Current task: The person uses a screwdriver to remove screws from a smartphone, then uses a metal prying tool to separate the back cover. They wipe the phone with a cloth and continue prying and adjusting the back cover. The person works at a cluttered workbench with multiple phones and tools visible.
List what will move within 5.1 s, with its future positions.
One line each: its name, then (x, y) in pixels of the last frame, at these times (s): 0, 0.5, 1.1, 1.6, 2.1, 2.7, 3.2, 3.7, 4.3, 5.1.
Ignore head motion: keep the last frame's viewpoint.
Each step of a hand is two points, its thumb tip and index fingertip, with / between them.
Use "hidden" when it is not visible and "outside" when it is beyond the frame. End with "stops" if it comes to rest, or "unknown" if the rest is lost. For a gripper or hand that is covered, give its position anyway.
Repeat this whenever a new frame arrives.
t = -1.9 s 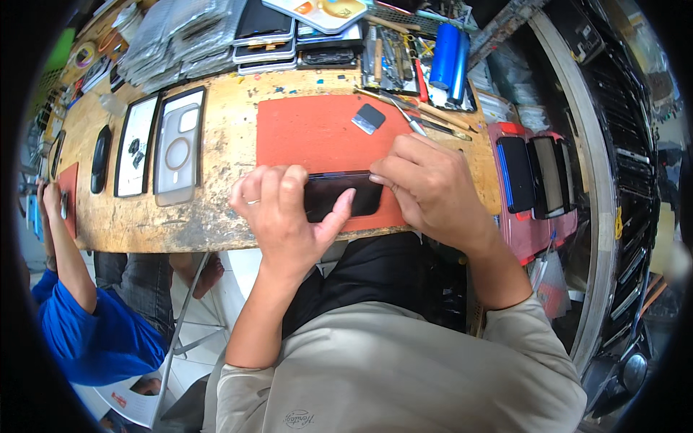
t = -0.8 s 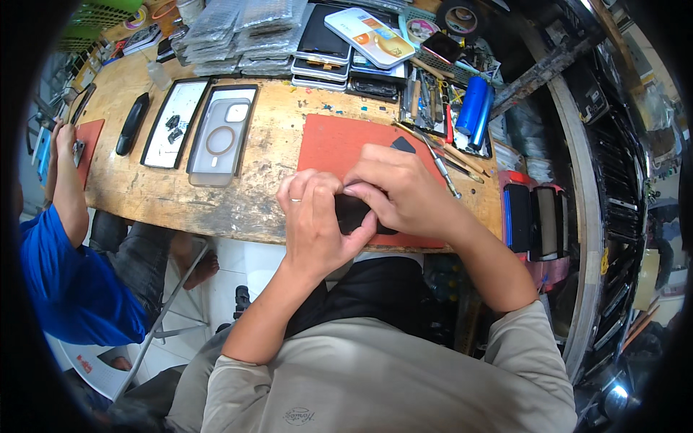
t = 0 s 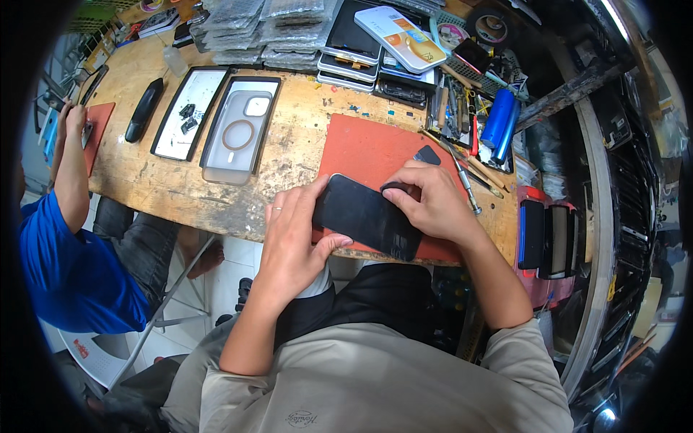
black smartphone: (368, 218) (368, 219) (379, 221) (381, 217) (354, 200) (343, 201) (342, 208) (343, 213) (357, 215) (347, 198)
round black opening pick: (395, 187) (376, 180) (391, 187) (382, 177) (392, 194) (382, 214) (385, 219) (387, 221) (394, 217) (391, 212)
metal prying blade with black grip: (428, 156) (428, 156) (428, 156) (428, 156) (428, 156) (417, 167) (403, 165) (397, 162) (401, 174) (396, 167)
small clear squeeze bottle: (175, 62) (175, 62) (175, 62) (175, 62) (175, 62) (175, 62) (175, 62) (175, 62) (175, 62) (154, 59)
left hand: (347, 244)/(325, 179) (345, 242)/(332, 185) (341, 236)/(349, 206) (342, 244)/(336, 223) (357, 217)/(341, 180) (316, 253)/(300, 197) (317, 258)/(298, 199) (319, 264)/(298, 207) (336, 263)/(324, 202) (165, 55)/(157, 54)
right hand: (387, 195)/(387, 191) (370, 185)/(367, 181) (384, 189)/(386, 185) (402, 214)/(406, 183) (394, 234)/(401, 217) (410, 173)/(413, 165) (398, 172)/(400, 163) (396, 184)/(400, 168) (409, 183)/(408, 168) (403, 175)/(401, 163)

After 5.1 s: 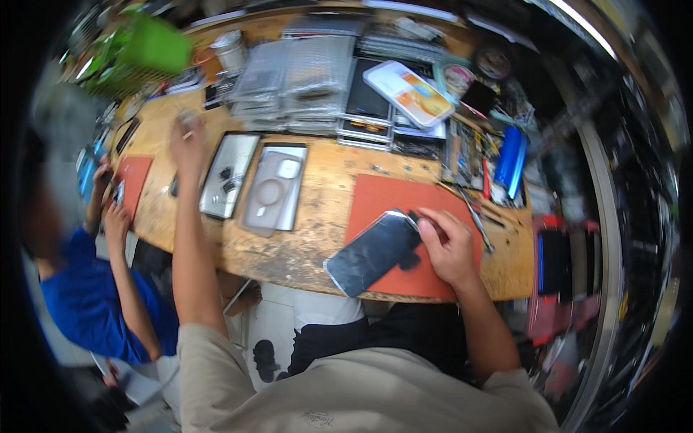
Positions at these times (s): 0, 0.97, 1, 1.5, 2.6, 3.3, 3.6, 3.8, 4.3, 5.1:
black smartphone: (372, 253) (372, 253) (372, 253) (372, 253) (385, 249) (385, 250) (383, 249) (383, 249) (384, 249) (391, 255)
metal prying blade with black grip: (413, 220) (415, 220) (415, 220) (415, 220) (419, 213) (410, 205) (410, 205) (411, 205) (409, 206) (424, 224)
small clear squeeze bottle: (187, 120) (348, 261) (344, 263) (316, 149) (323, 155) stops
left hand: (198, 117)/(190, 115) (353, 263)/(338, 255) (348, 263)/(331, 258) (324, 155)/(302, 131) (378, 283)/(362, 232) (375, 283)/(362, 232) (375, 283)/(359, 230) (375, 283)/(362, 230) (377, 281)/(362, 229) (381, 287)/(367, 235)
right hand: (421, 224)/(420, 212) (439, 207)/(419, 208) (438, 208)/(419, 208) (434, 210)/(422, 208) (419, 217)/(415, 221) (404, 210)/(403, 210) (408, 207)/(405, 215) (407, 205)/(405, 212) (407, 210)/(408, 209) (428, 232)/(428, 236)

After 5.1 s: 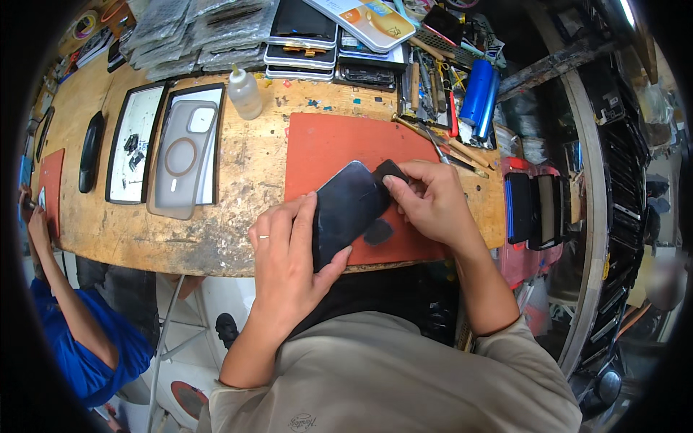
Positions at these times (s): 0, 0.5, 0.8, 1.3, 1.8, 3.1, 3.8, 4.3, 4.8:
black smartphone: (344, 212) (343, 213) (340, 212) (337, 212) (335, 208) (343, 184) (360, 200) (369, 207) (354, 208)
metal prying blade with black grip: (388, 174) (388, 173) (386, 182) (385, 172) (379, 171) (402, 173) (408, 184) (414, 190) (403, 112)
left hand: (337, 253)/(312, 194) (334, 252)/(310, 192) (334, 251)/(311, 192) (330, 250)/(310, 195) (322, 246)/(310, 187) (360, 200)/(366, 175) (377, 198)/(371, 183) (385, 204)/(380, 189) (370, 212)/(366, 204)
right hand: (387, 180)/(387, 185) (384, 174)/(377, 178) (384, 192)/(392, 195) (382, 174)/(380, 183) (374, 177)/(371, 180) (403, 180)/(414, 158) (405, 195)/(418, 180) (405, 200)/(422, 183) (400, 117)/(403, 95)

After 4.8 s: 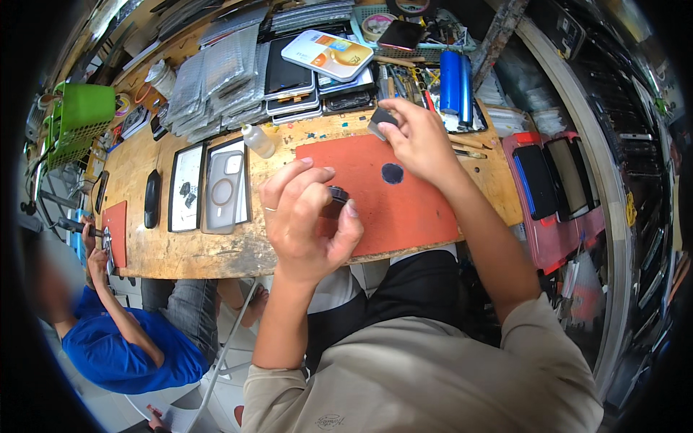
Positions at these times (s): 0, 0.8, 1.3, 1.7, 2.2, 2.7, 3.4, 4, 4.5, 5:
black smartphone: (334, 201) (327, 221) (324, 209) (328, 211) (335, 211) (336, 207) (336, 201) (331, 193) (338, 213) (358, 227)
round black opening pick: (392, 173) (383, 203) (378, 204) (374, 205) (367, 206) (353, 207) hidden hidden (387, 154) hidden
metal prying blade with black grip: (382, 122) (388, 127) (388, 127) (388, 127) (388, 127) (388, 127) (388, 127) (388, 127) (388, 156) (387, 191)
left hand: (348, 202)/(331, 193) (327, 240)/(313, 225) (327, 222)/(315, 206) (335, 213)/(313, 211) (346, 213)/(327, 209) (352, 208)/(325, 197) (393, 194)/(313, 159) (367, 227)/(407, 168) (371, 251)/(393, 197) (349, 265)/(321, 188)
right hand: (383, 127)/(380, 109) (375, 209)/(372, 198) (350, 226)/(353, 213) (356, 232)/(358, 226) (365, 214)/(360, 202) (353, 211)/(345, 196) (344, 185)/(334, 171) (411, 173)/(410, 157) (395, 163)/(390, 154) (398, 201)/(393, 189)

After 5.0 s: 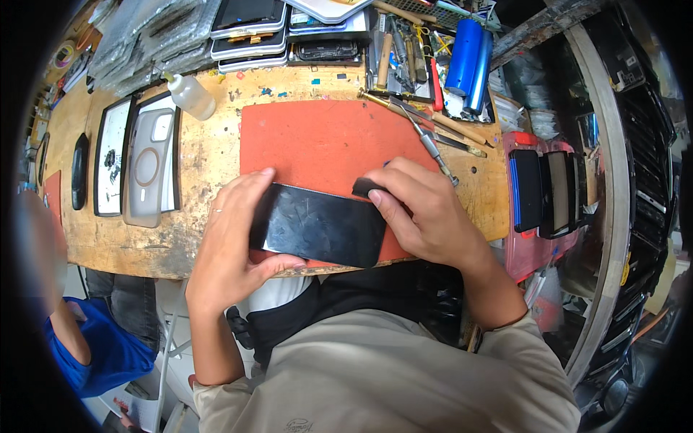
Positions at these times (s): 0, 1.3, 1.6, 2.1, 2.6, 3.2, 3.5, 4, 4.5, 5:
metal prying blade with black grip: (366, 188) (365, 191) (356, 200) (361, 194) (361, 181) (372, 191) (373, 183) (373, 185) (365, 198) (301, 179)
left hand: (304, 269)/(273, 169) (301, 273)/(251, 170) (301, 275)/(254, 171) (300, 266)/(281, 171) (307, 266)/(284, 164) (305, 264)/(285, 169) (306, 266)/(285, 169) (301, 259)/(290, 172) (308, 265)/(281, 166) (306, 262)/(280, 161)
right hand: (376, 198)/(371, 181) (377, 208)/(369, 191) (372, 211)/(366, 200) (366, 206)/(362, 197) (354, 186)/(355, 189) (375, 197)/(373, 193) (372, 188)/(369, 187) (370, 193)/(368, 193) (370, 206)/(365, 196) (310, 185)/(305, 173)

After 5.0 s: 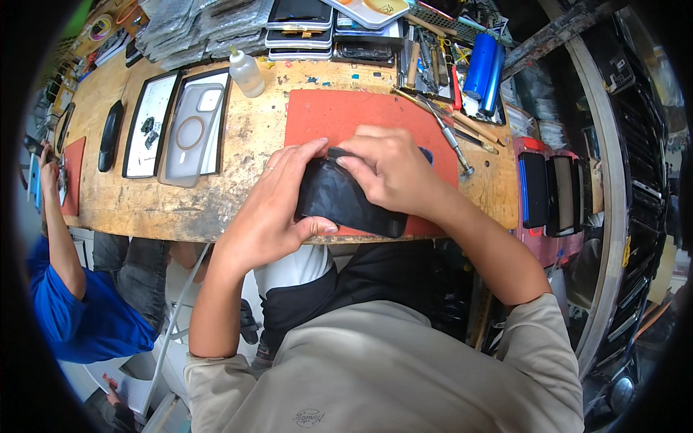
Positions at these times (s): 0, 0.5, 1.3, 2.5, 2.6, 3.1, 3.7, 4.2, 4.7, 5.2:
black smartphone: (346, 200) (347, 196) (347, 196) (355, 201) (357, 201) (350, 196) (353, 196) (356, 199) (353, 200) (368, 188)
metal prying blade with black grip: (340, 155) (348, 147) (324, 141) (373, 164) (370, 156) (427, 138) (398, 152) (399, 156) (388, 156) (394, 151)
left hand: (335, 235)/(323, 138) (315, 225)/(295, 130) (319, 226)/(282, 128) (329, 233)/(336, 137) (329, 233)/(340, 140) (329, 231)/(322, 150) (346, 235)/(321, 166) (349, 237)/(320, 170) (348, 241)/(321, 171) (374, 215)/(369, 138)
right hand: (344, 164)/(340, 154) (347, 158)/(347, 154) (320, 147)/(331, 151) (374, 175)/(371, 167) (369, 168)/(366, 162) (421, 146)/(421, 130) (396, 160)/(399, 152) (398, 163)/(399, 149) (394, 170)/(392, 154) (392, 159)/(393, 148)

